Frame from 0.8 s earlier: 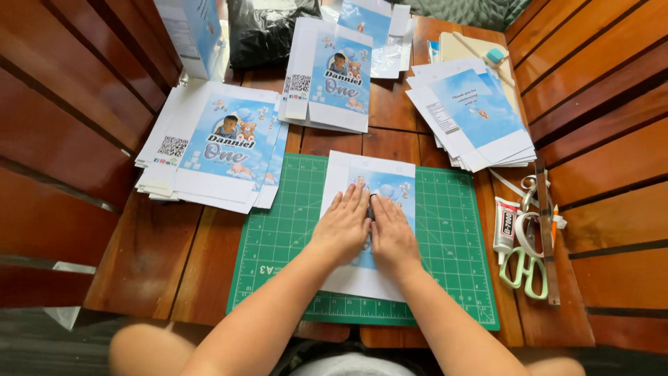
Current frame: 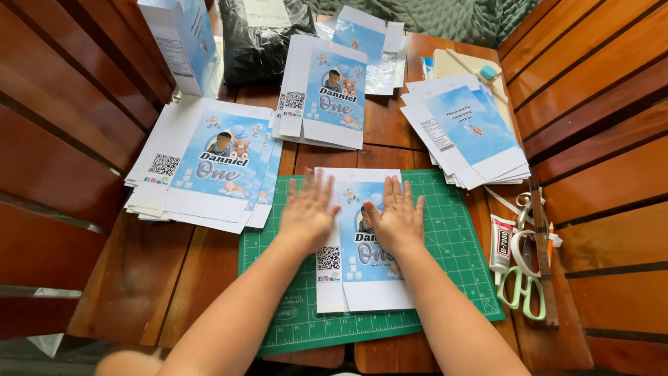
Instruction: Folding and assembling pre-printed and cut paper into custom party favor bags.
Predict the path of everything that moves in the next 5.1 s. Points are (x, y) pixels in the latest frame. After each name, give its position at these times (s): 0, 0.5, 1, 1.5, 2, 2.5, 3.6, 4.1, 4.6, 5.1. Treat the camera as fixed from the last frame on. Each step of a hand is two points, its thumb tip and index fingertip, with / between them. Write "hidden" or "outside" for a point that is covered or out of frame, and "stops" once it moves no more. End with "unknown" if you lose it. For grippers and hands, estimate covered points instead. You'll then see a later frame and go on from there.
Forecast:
blue and white printed paper favor bag: (363, 240) (363, 240) (363, 240) (363, 240) (363, 240) (363, 240) (364, 245) (370, 222) (376, 217) (379, 224)
left hand: (342, 205)/(332, 177) (347, 256)/(323, 221) (347, 259)/(330, 217) (321, 241)/(309, 214) (330, 257)/(330, 238) (331, 261)/(327, 262) (349, 202)/(331, 176) (354, 198)/(330, 173) (359, 197)/(332, 163) (371, 206)/(344, 163)
right hand: (364, 202)/(387, 180) (393, 189)/(409, 168) (401, 199)/(413, 180) (412, 223)/(421, 204) (402, 256)/(409, 236) (401, 256)/(407, 237) (398, 234)/(405, 215) (405, 212)/(413, 190) (410, 212)/(417, 194) (394, 217)/(406, 205)

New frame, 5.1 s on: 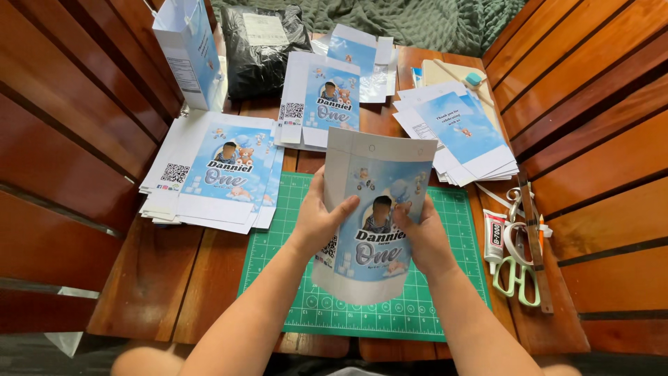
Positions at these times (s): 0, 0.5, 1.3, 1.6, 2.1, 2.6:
blue and white printed paper favor bag: (373, 216) (385, 199) (392, 190) (385, 192) (404, 230) (414, 248)
left hand: (364, 198)/(338, 160) (360, 165)/(354, 107) (374, 188)/(345, 164) (360, 232)/(308, 145) (380, 277)/(356, 186) (383, 274)/(381, 209)
right hand: (386, 207)/(396, 196) (395, 213)/(405, 202) (401, 216)/(433, 188) (375, 242)/(429, 192) (364, 253)/(418, 203) (381, 267)/(423, 227)

